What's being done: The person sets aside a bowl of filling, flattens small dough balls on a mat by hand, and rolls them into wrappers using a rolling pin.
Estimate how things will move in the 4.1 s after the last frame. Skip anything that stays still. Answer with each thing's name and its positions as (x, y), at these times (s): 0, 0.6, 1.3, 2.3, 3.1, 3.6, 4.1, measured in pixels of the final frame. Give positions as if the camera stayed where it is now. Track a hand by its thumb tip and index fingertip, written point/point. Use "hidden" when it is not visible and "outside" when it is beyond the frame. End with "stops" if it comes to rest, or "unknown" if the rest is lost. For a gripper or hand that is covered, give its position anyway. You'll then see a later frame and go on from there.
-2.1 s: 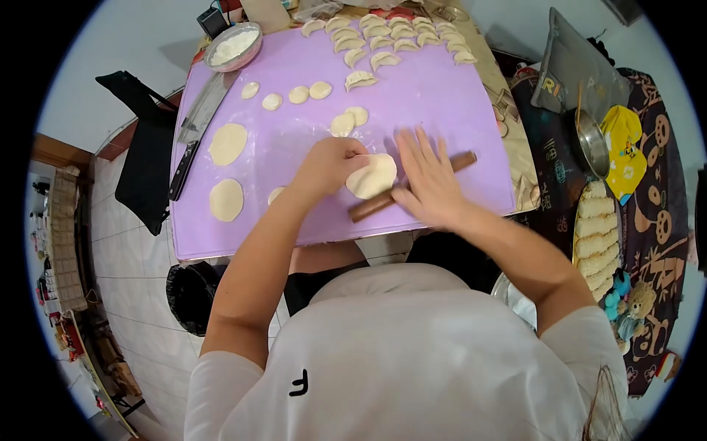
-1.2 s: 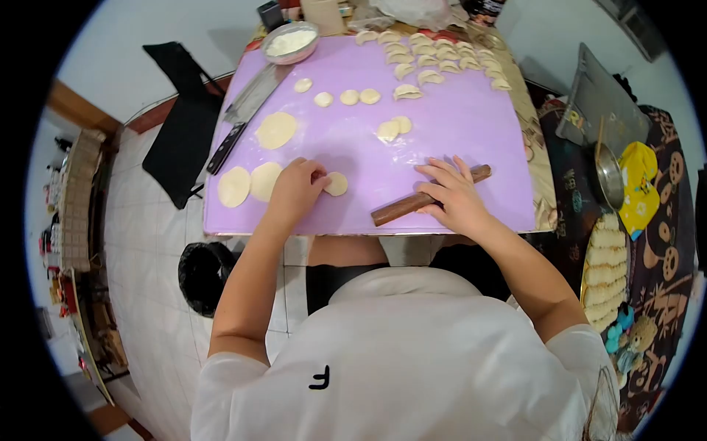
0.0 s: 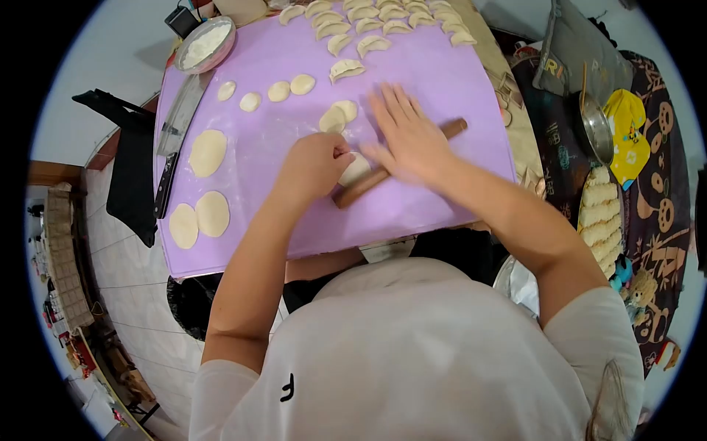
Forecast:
wooden rolling pin: (401, 163) (408, 177) (389, 139) (386, 203) (361, 169) (361, 160) (365, 167)
round dough piece: (353, 169) (356, 166) (348, 161) (323, 201) (313, 198) (313, 194) (317, 191)
left hand: (346, 157)/(338, 155) (343, 165)/(338, 164) (340, 156)/(338, 151) (317, 184)/(314, 183) (314, 182)/(311, 178) (310, 182)/(309, 175) (308, 180)/(306, 172)
right hand: (366, 145)/(375, 96) (382, 175)/(388, 121) (342, 106)/(358, 60) (364, 207)/(369, 152) (311, 140)/(322, 86) (308, 134)/(326, 77) (312, 146)/(328, 90)

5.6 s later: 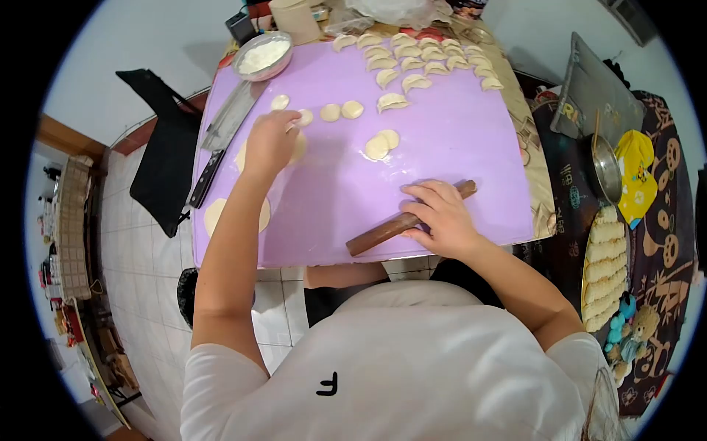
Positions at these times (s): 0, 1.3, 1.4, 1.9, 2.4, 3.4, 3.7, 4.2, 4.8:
wooden rolling pin: (412, 218) (436, 228) (435, 229) (436, 211) (424, 191) (420, 176) (433, 212) (430, 206) (458, 214)
round dough piece: (377, 147) (391, 202) (392, 206) (321, 147) (404, 188) (396, 191) (399, 189) (394, 192) (394, 154)
left hand: (297, 125)/(294, 116) (415, 187)/(412, 154) (404, 174)/(395, 146) (327, 146)/(325, 141) (398, 187)/(394, 181) (386, 182)/(380, 177) (385, 187)/(380, 183) (382, 187)/(377, 186) (388, 147)/(382, 142)
right hand: (408, 233)/(407, 206) (434, 249)/(434, 227) (433, 247)/(433, 227) (433, 227)/(435, 206) (399, 156)/(415, 119) (392, 141)/(407, 103) (422, 204)/(436, 159) (419, 190)/(430, 149) (454, 214)/(460, 200)

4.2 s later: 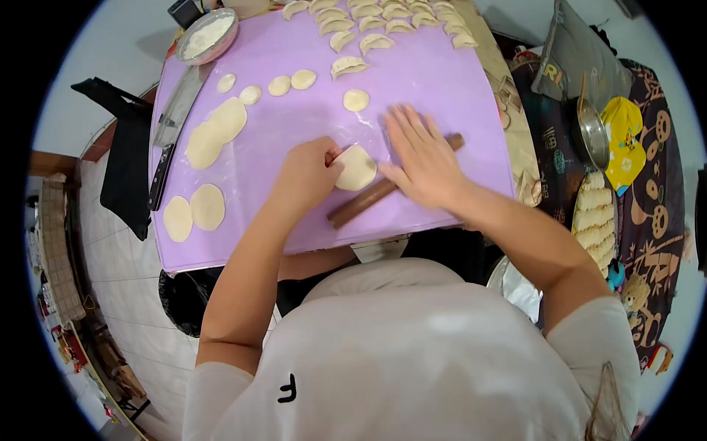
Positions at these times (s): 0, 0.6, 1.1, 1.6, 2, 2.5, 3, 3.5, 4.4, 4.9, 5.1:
wooden rolling pin: (397, 181) (430, 187) (418, 149) (415, 143) (413, 138) (413, 141) (412, 141) (405, 128) (421, 166) (381, 169) (382, 171)
round dough piece: (355, 168) (347, 124) (381, 146) (383, 150) (377, 148) (375, 140) (375, 140) (369, 143) (270, 58) stops
round dough piece: (356, 99) (356, 99) (356, 99) (356, 99) (356, 99) (356, 99) (356, 99) (356, 99) (356, 99) (356, 99) (298, 174)
left hand: (340, 163)/(335, 162) (345, 117)/(339, 112) (386, 137)/(379, 134) (377, 140)/(375, 135) (372, 134)/(371, 125) (369, 138)/(364, 130) (369, 137)/(363, 130) (369, 133)/(365, 122) (383, 104)/(389, 82) (271, 176)/(271, 149) (284, 167)/(277, 151)
right hand: (382, 163)/(393, 115) (426, 187)/(432, 171) (389, 110)/(404, 66) unknown

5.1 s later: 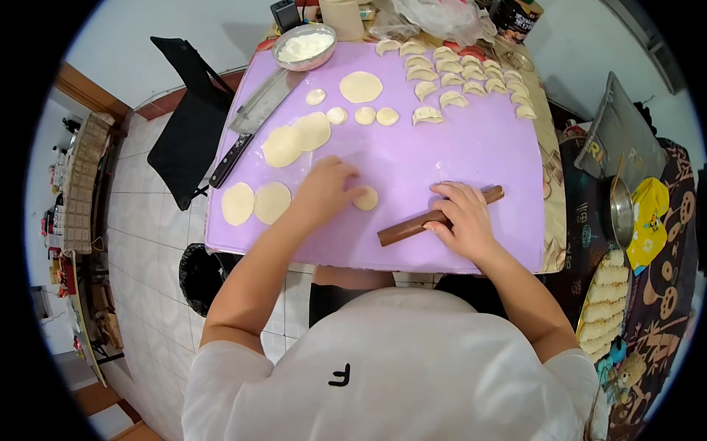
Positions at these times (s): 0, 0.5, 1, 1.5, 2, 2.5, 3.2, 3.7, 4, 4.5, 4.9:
wooden rolling pin: (441, 215) (424, 217) (388, 203) (392, 210) (396, 218) (397, 216) (380, 179) (382, 179) (390, 204) (396, 214) (401, 220)
round dough piece: (366, 198) (311, 188) (344, 214) (346, 212) (351, 204) (352, 203) (348, 197) (348, 201) (346, 208) (354, 211) (351, 205)
left hand: (357, 189)/(353, 173) (309, 182)/(303, 177) (338, 203)/(333, 195) (337, 202)/(331, 199) (336, 199)/(333, 196) (337, 196)/(334, 191) (336, 195)/(334, 190) (338, 193)/(335, 189) (334, 199)/(333, 197) (339, 198)/(337, 193) (340, 193)/(339, 185)
right hand: (429, 227)/(439, 208) (406, 221)/(416, 203) (346, 190)/(356, 149) (357, 207)/(369, 164) (367, 223)/(375, 177) (370, 222)/(377, 175) (335, 158)/(348, 112) (336, 154)/(350, 111) (357, 196)/(367, 150) (366, 219)/(377, 167) (377, 233)/(386, 179)

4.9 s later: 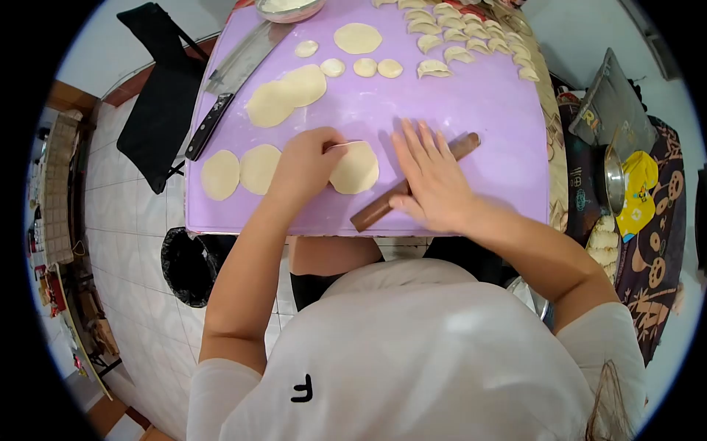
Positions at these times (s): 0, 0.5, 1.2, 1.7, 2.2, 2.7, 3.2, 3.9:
wooden rolling pin: (416, 181) (404, 164) (426, 180) (428, 178) (428, 183) (429, 182) (429, 185) (416, 174)
round dough piece: (353, 166) (352, 174) (357, 96) stops
round dough piece: (306, 49) (306, 49) (306, 49) (306, 49) (306, 49) (311, 44) (325, 122) (372, 175)
left hand: (343, 153)/(340, 144) (347, 157)/(344, 155) outside outside (308, 142)/(328, 125) (312, 48)/(303, 45) (323, 118)/(314, 114) (371, 162)/(362, 154)
right hand: (389, 196)/(398, 134) (365, 148)/(383, 93) (414, 200)/(416, 163) (418, 200)/(418, 166) (418, 200)/(422, 172) (418, 200)/(424, 172) (418, 202)/(427, 179) (384, 151)/(397, 105)

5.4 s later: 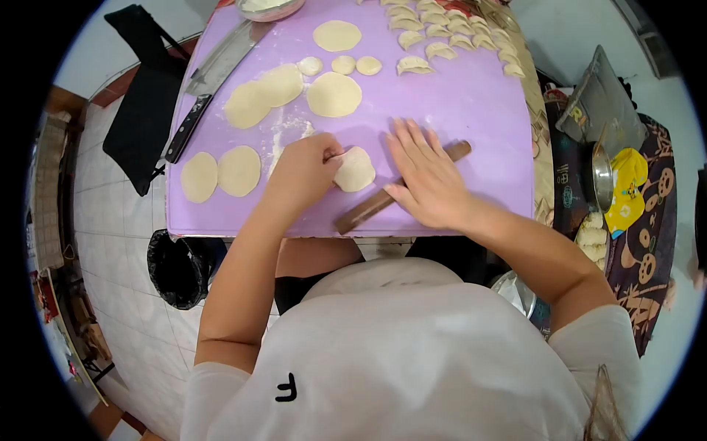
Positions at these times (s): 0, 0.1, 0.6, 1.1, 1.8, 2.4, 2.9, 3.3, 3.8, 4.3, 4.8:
wooden rolling pin: (403, 186) (391, 165) (390, 156) (384, 145) (400, 181) (398, 180) (398, 179) (406, 185) (416, 192) stops
round dough piece: (353, 169) (351, 164) (352, 155) (349, 157) (349, 167) (347, 169) (350, 169) (354, 167) (374, 82) (298, 43) (298, 43)
round dough piece: (309, 66) (309, 66) (309, 66) (309, 66) (309, 66) (309, 66) (309, 66) (309, 66) (311, 66) (313, 66) (309, 148)
left hand: (339, 161)/(336, 157) (338, 161)/(334, 155) (336, 156)/(332, 147) (338, 153)/(334, 148) (336, 150)/(335, 145) (333, 158)/(331, 157) (338, 158)/(335, 154) (360, 148)/(359, 147) (382, 59)/(385, 62) (306, 62)/(296, 64) (300, 137)/(295, 132)
right hand: (382, 179)/(390, 128) (361, 136)/(374, 90) (354, 125)/(370, 79) (346, 107)/(362, 62) (382, 175)/(392, 124) (383, 180)/(395, 126) (379, 180)/(391, 121) (395, 189)/(408, 134) (407, 214)/(409, 187) stops

